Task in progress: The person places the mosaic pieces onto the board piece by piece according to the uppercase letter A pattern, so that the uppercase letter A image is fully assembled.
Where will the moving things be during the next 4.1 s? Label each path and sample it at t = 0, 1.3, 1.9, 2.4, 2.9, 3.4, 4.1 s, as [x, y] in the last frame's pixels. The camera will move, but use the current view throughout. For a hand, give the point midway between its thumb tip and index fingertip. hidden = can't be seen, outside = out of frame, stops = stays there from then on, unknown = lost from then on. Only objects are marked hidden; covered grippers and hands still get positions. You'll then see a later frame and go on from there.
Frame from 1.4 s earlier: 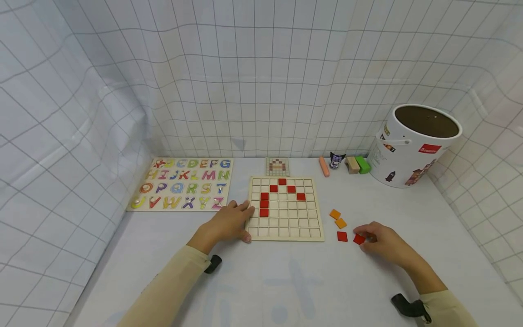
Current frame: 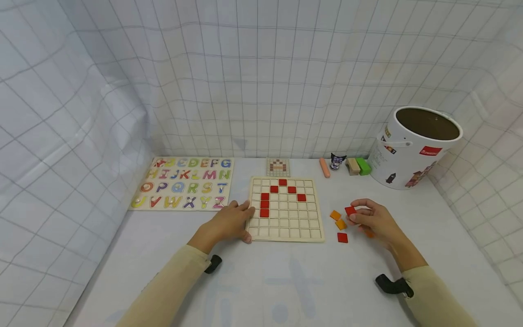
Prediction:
red square mosaic tile: [351, 211] [303, 205] stops
red square mosaic tile: [342, 238] [342, 238] [342, 238] [342, 237] [341, 239] [342, 238] [341, 219]
right hand: [341, 209] [297, 204] [335, 228] [332, 236] [330, 239] [330, 240] [331, 221]

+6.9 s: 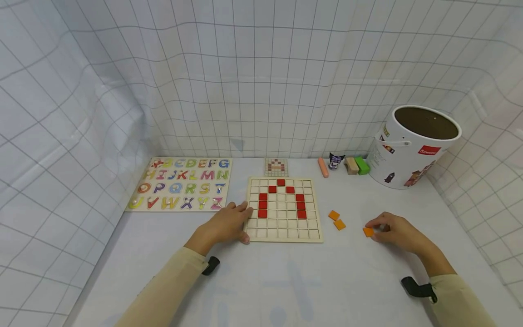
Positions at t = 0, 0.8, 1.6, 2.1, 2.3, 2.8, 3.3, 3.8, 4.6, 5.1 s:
orange square mosaic tile: [369, 232] [349, 205] [293, 204] stops
orange square mosaic tile: [333, 215] [333, 215] [333, 215] [333, 215] [333, 215] [333, 215] [333, 215] [333, 216] [331, 211] [323, 194]
right hand: [359, 231] [339, 206] [283, 204] [283, 206] [283, 206] [318, 189] [327, 212] [325, 214] [324, 211] [315, 194]

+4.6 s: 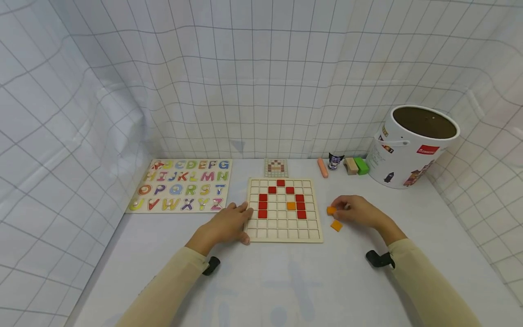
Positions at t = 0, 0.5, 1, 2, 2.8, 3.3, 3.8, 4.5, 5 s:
orange square mosaic tile: [331, 211] [323, 194] [291, 199] [282, 205] stops
orange square mosaic tile: [337, 226] [337, 226] [337, 226] [337, 226] [337, 226] [337, 226] [337, 225] [336, 213] [323, 199]
right hand: [324, 211] [315, 194] [283, 200] [275, 206] [303, 201] [329, 223] [328, 224] [328, 213] [314, 199]

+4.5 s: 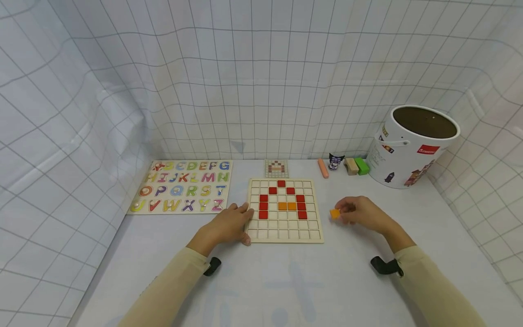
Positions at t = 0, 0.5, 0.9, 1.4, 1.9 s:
orange square mosaic tile: [335, 213] [322, 199] [300, 195] [275, 203] [273, 206]
right hand: [328, 213] [314, 199] [293, 195] [267, 204] [265, 206]

